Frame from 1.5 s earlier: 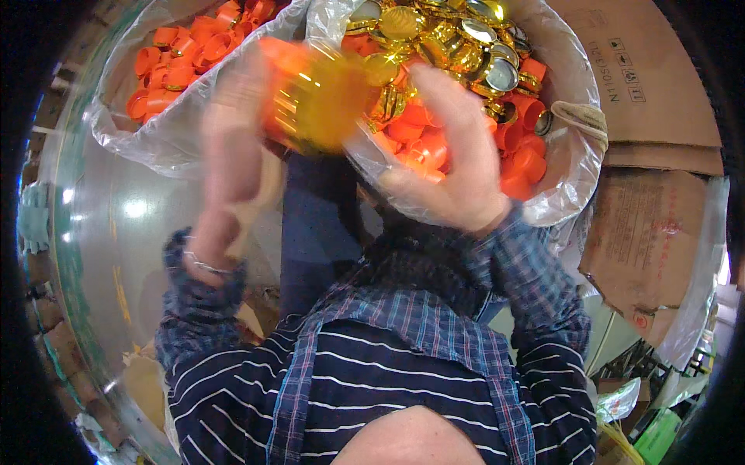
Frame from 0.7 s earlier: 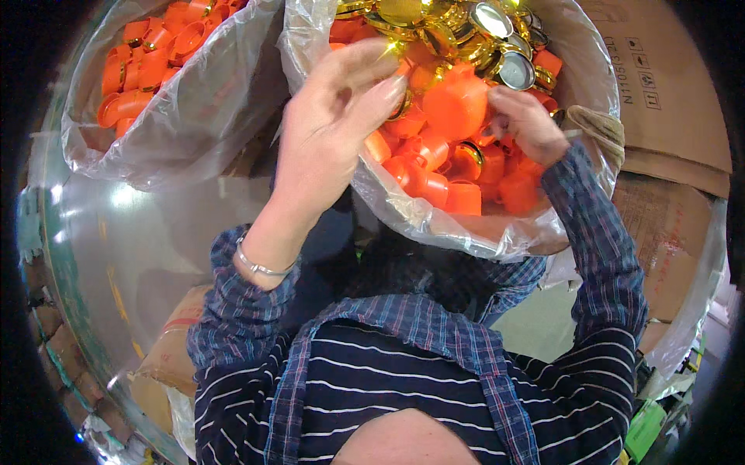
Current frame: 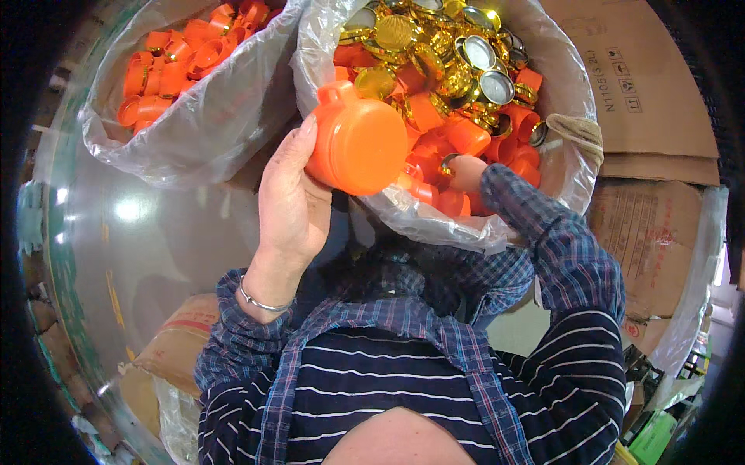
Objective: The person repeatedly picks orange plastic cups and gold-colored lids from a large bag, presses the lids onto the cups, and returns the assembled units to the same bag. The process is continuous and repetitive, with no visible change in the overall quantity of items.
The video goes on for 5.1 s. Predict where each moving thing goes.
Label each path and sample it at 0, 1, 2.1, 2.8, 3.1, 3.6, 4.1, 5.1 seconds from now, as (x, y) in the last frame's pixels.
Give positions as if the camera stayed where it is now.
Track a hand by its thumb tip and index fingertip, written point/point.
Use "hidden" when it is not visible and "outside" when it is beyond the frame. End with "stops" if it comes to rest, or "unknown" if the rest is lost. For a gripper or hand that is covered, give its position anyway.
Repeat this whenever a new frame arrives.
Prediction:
orange plastic cup: (356, 142) (427, 171) (428, 173) (424, 161) (416, 156) (416, 154) (286, 84) hidden
gold lid: (448, 165) (469, 183) hidden (459, 158) (453, 161) (451, 152) (328, 94) hidden
left hand: (295, 127)/(326, 111) (413, 176)/(421, 171) (469, 223)/(457, 181) (396, 125)/(430, 131) (389, 111)/(431, 108) (379, 116)/(420, 112) (228, 60)/(269, 51) (313, 155)/(321, 154)
right hand: (453, 179)/(455, 172) (441, 193)/(471, 134) (468, 151)/(450, 125) (475, 152)/(470, 114) (449, 160)/(467, 117) (449, 144)/(462, 108) (402, 150)/(424, 88) (408, 174)/(410, 173)

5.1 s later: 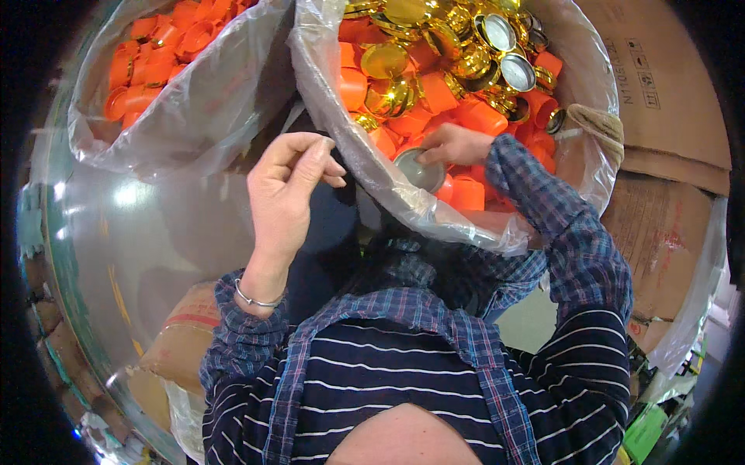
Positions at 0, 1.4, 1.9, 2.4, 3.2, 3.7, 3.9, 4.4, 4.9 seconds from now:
orange plastic cup: hidden (443, 237) (436, 227) (460, 217) (465, 210) (445, 196) (434, 210) hidden hidden
gold lid: (419, 171) (485, 234) (465, 245) (476, 250) (489, 238) (490, 198) (479, 214) (84, 57) hidden
left hand: (318, 148)/(327, 146) (428, 196)/(463, 177) (439, 165)/(468, 182) (477, 271)/(455, 192) (482, 277)/(461, 194) (447, 226)/(441, 162) (426, 222)/(438, 172) (78, 88)/(87, 61) (271, 120)/(280, 111)
right hand: (420, 160)/(421, 157) (465, 251)/(484, 168) (481, 186)/(462, 149) (521, 184)/(478, 170) (522, 155)/(472, 153) (462, 209)/(506, 153) (446, 215)/(491, 165) (409, 115)/(421, 101) (378, 111)/(380, 107)

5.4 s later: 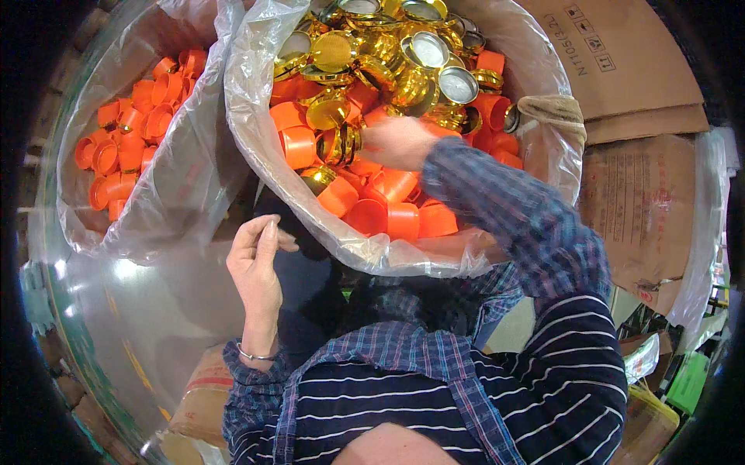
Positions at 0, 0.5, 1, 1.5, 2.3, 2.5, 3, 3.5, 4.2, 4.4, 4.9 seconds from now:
orange plastic cup: (492, 112) (490, 108) (500, 117) (368, 267) (386, 327) (374, 296) (373, 323) (369, 288) (375, 285) (385, 308) (388, 313)
gold lid: (511, 119) (505, 133) (492, 164) (448, 252) (448, 333) (435, 252) (417, 336) (402, 304) (407, 315) (417, 333) (425, 337)
left hand: (271, 226)/(276, 217) (278, 232)/(281, 224) (300, 235)/(305, 212) (299, 209)/(356, 173) (326, 248)/(372, 216) (351, 231)/(370, 202) (382, 247)/(386, 209) (362, 220)/(376, 199) (382, 223)/(388, 206) (434, 305)/(389, 229) (433, 311)/(384, 243)
right hand: (366, 156)/(375, 145) (485, 128)/(496, 116) (526, 106)/(511, 106) (435, 254)/(429, 229) (478, 259)/(441, 227) (451, 206)/(433, 185) (396, 289)/(432, 199) (412, 215)/(402, 170) (434, 201)/(408, 173) (418, 215)/(389, 205) (456, 179)/(396, 197)

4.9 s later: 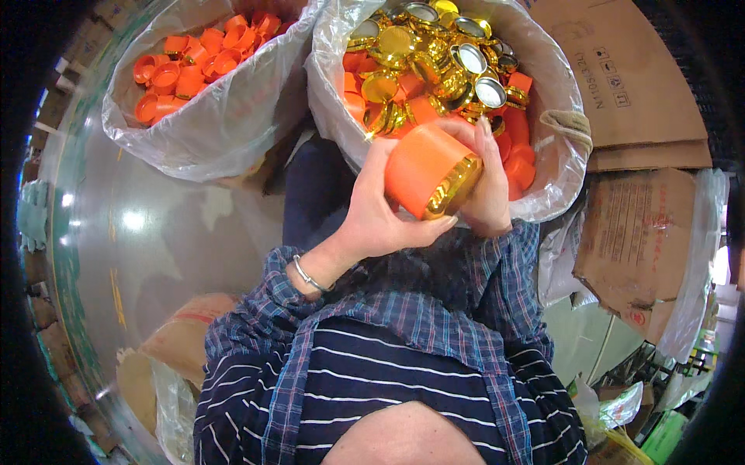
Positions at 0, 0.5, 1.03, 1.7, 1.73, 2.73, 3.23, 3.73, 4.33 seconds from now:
orange plastic cup: (427, 169) (436, 169) (426, 163) (419, 180) (418, 183) (425, 162) (437, 173) (436, 189) (434, 185)
gold lid: (454, 189) (451, 196) (458, 168) (434, 208) (433, 212) (452, 173) (452, 202) (451, 219) (441, 214)
left hand: (451, 224)/(423, 149) (456, 215)/(424, 151) (424, 152)/(425, 137) (443, 221)/(418, 151) (442, 223)/(416, 153) (406, 137)/(428, 140) (454, 180)/(436, 143) (456, 235)/(429, 166) (444, 225)/(424, 173)
right hand: (481, 121)/(435, 129) (493, 138)/(454, 134) (462, 147)/(449, 130) (456, 146)/(434, 146) (455, 149)/(434, 149) (487, 137)/(451, 128) (496, 147)/(459, 134) (481, 148)/(447, 151) (451, 153)/(438, 152)

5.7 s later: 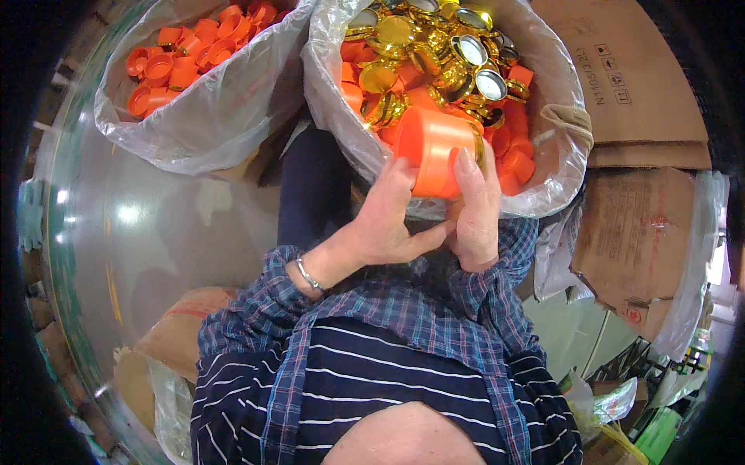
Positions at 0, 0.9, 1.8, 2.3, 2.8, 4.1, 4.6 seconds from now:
orange plastic cup: (434, 152) (423, 145) (399, 152) (382, 136) hidden hidden hidden
gold lid: (478, 149) (454, 147) (427, 157) (413, 147) hidden hidden hidden
orange plastic cup: hidden hidden hidden hidden hidden (507, 133) (467, 176)
gold lid: (490, 85) (490, 85) (490, 85) (490, 85) (489, 84) (556, 159) (523, 181)
left hand: (451, 214)/(433, 153) (400, 109)/(428, 112) (381, 110)/(408, 105) (356, 98)/(394, 97) (366, 47)/(359, 39) (502, 126)/(512, 123) (474, 176)/(485, 160)
right hand: (462, 155)/(463, 124) (438, 143)/(456, 109) (405, 154)/(438, 102) (378, 164)/(427, 99) (486, 107)/(491, 94) (567, 161)/(560, 143) (515, 186)/(519, 125)

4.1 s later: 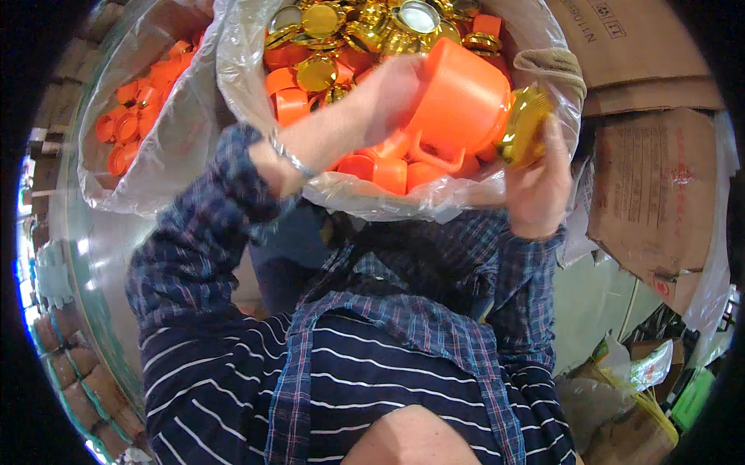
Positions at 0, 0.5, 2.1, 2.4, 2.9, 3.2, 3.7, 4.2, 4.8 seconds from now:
orange plastic cup: (459, 102) (379, 188) (384, 168) (345, 176) (315, 83) hidden hidden hidden hidden
gold lid: (525, 126) (428, 192) (417, 191) (365, 198) (358, 85) hidden hidden hidden hidden
orange plastic cup: hidden hidden hidden hidden hidden hidden hidden (424, 136) (384, 114)
left hand: (448, 97)/(464, 88) (399, 179)/(416, 153) (374, 188)/(370, 157) (324, 120)/(370, 116) (280, 41)/(336, 37) (145, 41)/(168, 22) (190, 165)/(193, 158) (274, 108)/(274, 96) (377, 155)/(350, 108)
right hand: (544, 124)/(534, 100) (402, 213)/(431, 101) (466, 130)/(429, 116) (344, 200)/(354, 148) (309, 104)/(323, 32) (359, 46)/(365, 11) (414, 151)/(416, 148) (435, 113)/(444, 125) (561, 73)/(584, 71)

